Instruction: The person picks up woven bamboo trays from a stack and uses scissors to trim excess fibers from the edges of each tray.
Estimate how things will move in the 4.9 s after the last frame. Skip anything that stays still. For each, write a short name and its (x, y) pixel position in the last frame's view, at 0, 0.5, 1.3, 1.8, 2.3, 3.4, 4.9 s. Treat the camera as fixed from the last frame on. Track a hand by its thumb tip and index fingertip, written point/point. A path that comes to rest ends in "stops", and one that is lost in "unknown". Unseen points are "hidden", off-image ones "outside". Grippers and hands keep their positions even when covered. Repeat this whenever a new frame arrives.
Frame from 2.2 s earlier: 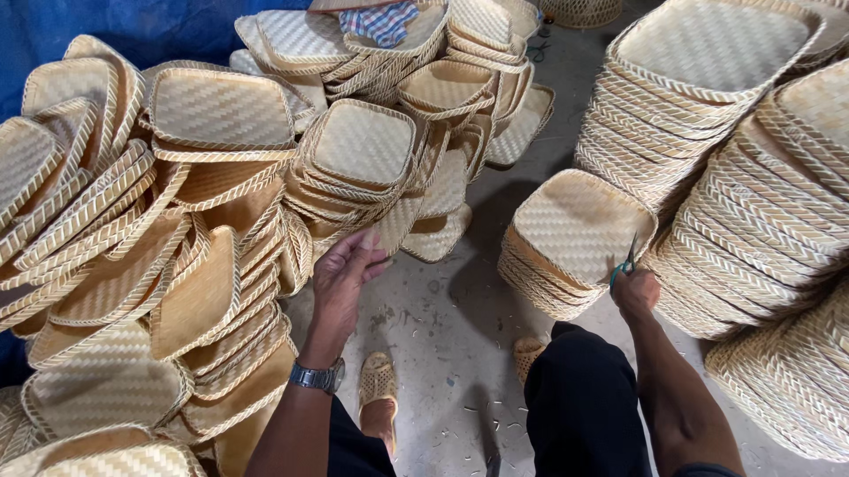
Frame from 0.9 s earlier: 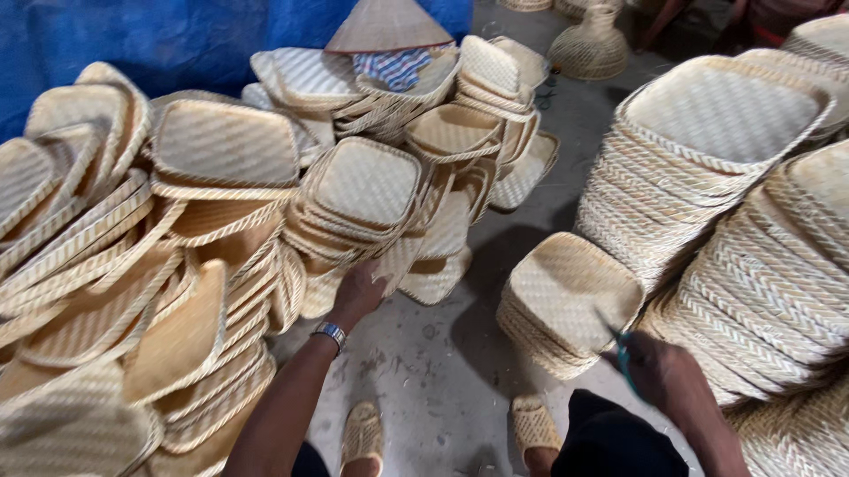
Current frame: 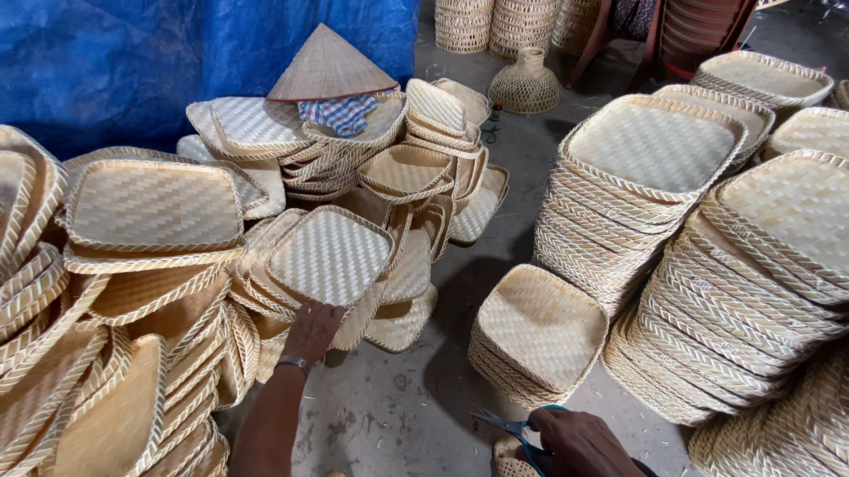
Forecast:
green-handled scissors: (517, 429) (497, 430) (502, 408) (516, 360) (542, 346) (542, 352) (509, 368)
square woven bamboo tray: (330, 256) (319, 266) (321, 375) (363, 371) (400, 367) (343, 440) (286, 401)
left hand: (327, 325)/(333, 316) (310, 309)/(303, 309) (284, 401)/(288, 385) outside/(450, 465) outside/(495, 469) (386, 442)/(373, 407) (351, 423)/(356, 393)
right hand: (518, 454)/(539, 435) (509, 456)/(520, 434) (480, 422)/(504, 421) (482, 363)/(477, 354) (506, 346)/(512, 345) (513, 365)/(526, 351) (485, 389)/(514, 359)

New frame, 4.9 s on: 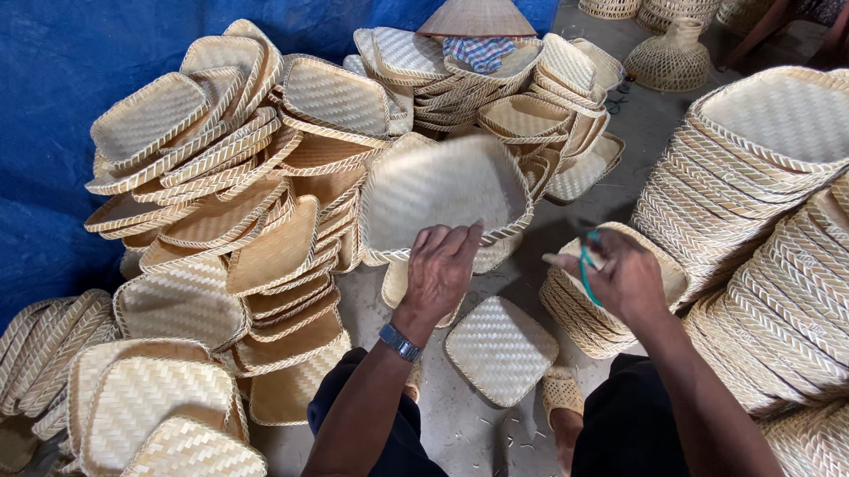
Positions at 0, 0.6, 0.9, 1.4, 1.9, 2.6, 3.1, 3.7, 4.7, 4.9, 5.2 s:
green-handled scissors: (588, 252) (622, 223) (583, 247) (624, 234) (628, 233) (622, 243) (607, 245) (566, 255) (543, 256) (561, 251) (554, 244)
square woven bamboo tray: (444, 196) (531, 158) (522, 165) (503, 198) (528, 198) (518, 206) (502, 232) (521, 247) (536, 253) (522, 245) (513, 234)
left hand: (470, 240)/(480, 218) (518, 276)/(517, 232) (480, 242)/(455, 224) (419, 211)/(426, 198) (424, 220)/(434, 204) (416, 215)/(424, 206) (445, 228)/(421, 197) (510, 295)/(511, 253) (502, 293)/(511, 255) (493, 280)/(501, 237) (479, 249)/(471, 211)
right hand: (565, 261)/(593, 250) (593, 206)/(598, 229) (557, 231)/(561, 256) (606, 220)/(598, 230) (601, 221)/(604, 239) (596, 231)/(595, 237) (579, 237)/(579, 240) (540, 244)/(537, 245) (532, 252)/(539, 252) (546, 248)/(552, 247) (536, 257)/(566, 249)

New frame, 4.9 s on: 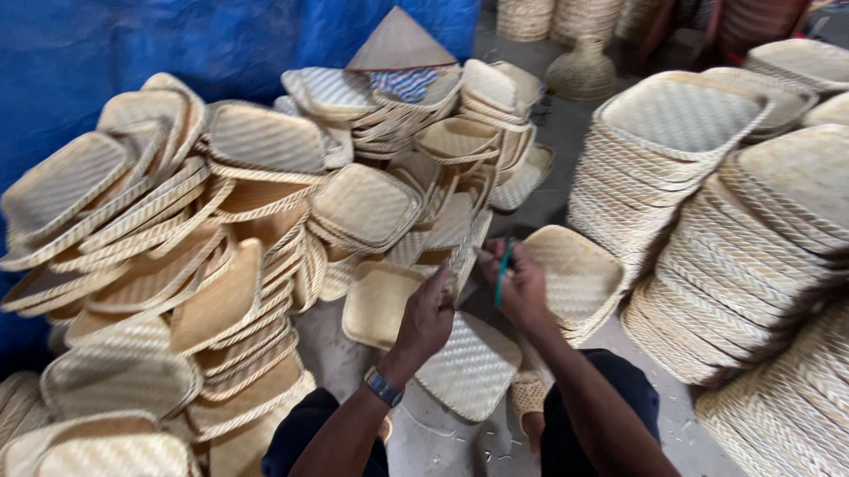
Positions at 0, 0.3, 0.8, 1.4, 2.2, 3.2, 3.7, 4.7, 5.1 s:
green-handled scissors: (503, 262) (494, 257) (471, 248) (480, 253) (548, 245) (567, 235) (534, 255) (544, 249) (546, 244)
square woven bamboo tray: (467, 261) (460, 251) (458, 255) (461, 277) (447, 220) (450, 265) (402, 225) (419, 195) (418, 186)
left hand: (446, 299)/(447, 257) (426, 271)/(413, 236) (427, 279)/(418, 242) (420, 281)/(417, 246) (330, 249)/(345, 238) (354, 255)/(362, 249) (314, 253)/(318, 235) (340, 252)/(343, 225) (341, 257)/(329, 222)
right hand: (489, 261)/(494, 260) (479, 272)/(506, 259) (478, 258)/(494, 253) (487, 260)/(502, 248) (517, 253)/(523, 251) (549, 220)/(541, 235) (512, 254)/(506, 256) (518, 245)/(523, 237) (520, 248)/(525, 238)

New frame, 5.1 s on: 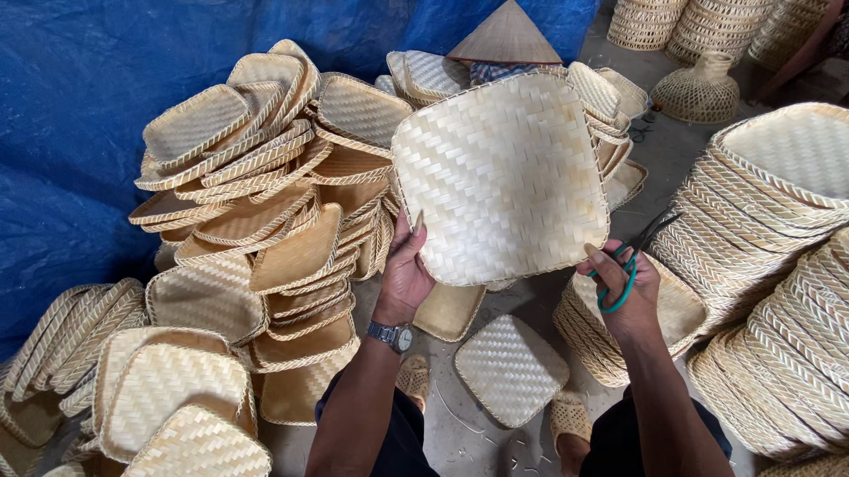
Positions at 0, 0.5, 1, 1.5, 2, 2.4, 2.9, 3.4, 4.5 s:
green-handled scissors: (626, 258) (631, 257) (636, 263) (653, 274) (698, 327) (689, 340) (681, 342) (677, 340) (703, 359)
square woven bamboo tray: (500, 179) (502, 199) (553, 213) (580, 226) (655, 263) (646, 281) (648, 288) stops
left hand: (421, 229)/(415, 195) (478, 261)/(481, 223) (526, 299)/(567, 291) (513, 290)/(557, 279) (505, 300)/(516, 266) (503, 313)/(512, 280) (457, 334)/(464, 317) (477, 376)/(466, 358) (488, 359)/(481, 371)
right hand: (597, 257)/(603, 248) (615, 242)/(601, 251) (623, 262)/(632, 266) (642, 276)/(655, 281) (684, 325)/(693, 340) (673, 337)/(683, 353) (670, 340)/(678, 352) (660, 334)/(674, 350) (694, 342)/(686, 363)

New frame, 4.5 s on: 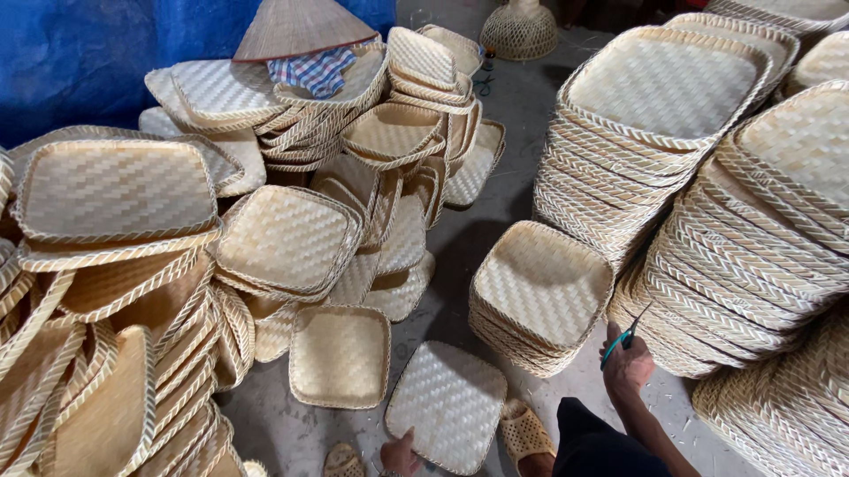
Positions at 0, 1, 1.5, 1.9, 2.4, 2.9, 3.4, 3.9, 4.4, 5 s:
green-handled scissors: (624, 337) (550, 284) (501, 298) (514, 304) (523, 307) (562, 300) (553, 315) (523, 323) (497, 352) (472, 376)
square woven bamboo tray: (446, 405) (372, 272) (334, 299) (348, 294) (365, 280) (423, 353) (369, 302) (383, 323) (369, 382) (405, 442)
left hand: (418, 415)/(416, 431) (265, 325)/(269, 299) (175, 402)/(160, 353) (180, 383)/(184, 328) (417, 428)/(423, 388) (319, 397)/(303, 354) (239, 376)/(225, 339) (285, 386)/(154, 360) (239, 364)/(203, 355) (317, 386)/(329, 369)
right hand: (611, 322)/(610, 343) (525, 285)/(538, 262) (467, 301)/(472, 287) (482, 304)/(470, 290) (489, 307)/(471, 280) (539, 284)/(516, 287) (516, 306)/(519, 303) (481, 321)/(495, 321) (452, 360)/(461, 350) (449, 394)/(469, 382)

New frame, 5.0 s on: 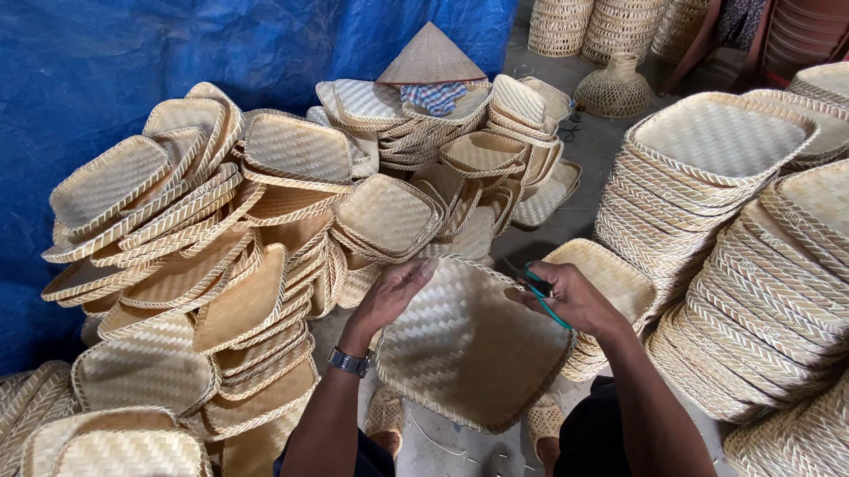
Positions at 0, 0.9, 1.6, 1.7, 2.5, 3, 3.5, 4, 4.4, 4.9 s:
green-handled scissors: (536, 289) (528, 255) (456, 270) (455, 269) (451, 271) (456, 276) (554, 224) (548, 233) (593, 228) (563, 248)
square woven bamboo tray: (474, 342) (452, 163) (410, 138) (418, 138) (428, 150) (420, 164) (397, 162) (447, 192) (454, 208) (467, 237)
left hand: (433, 269)/(435, 271) (376, 249)/(375, 261) (386, 244)/(392, 242) (389, 246)/(391, 238) (398, 251)/(391, 233) (400, 257)/(394, 242) (364, 253)/(364, 248) (379, 258)/(384, 244) (375, 246)/(381, 228) (385, 252)/(384, 240)
right hand: (518, 297)/(533, 294) (501, 247)/(509, 249) (447, 295)/(488, 288) (446, 296)/(489, 288) (440, 296)/(492, 291) (444, 298)/(487, 290) (522, 220)/(530, 216) (520, 223)/(524, 232) (568, 220)/(570, 232) (552, 243)/(555, 248)

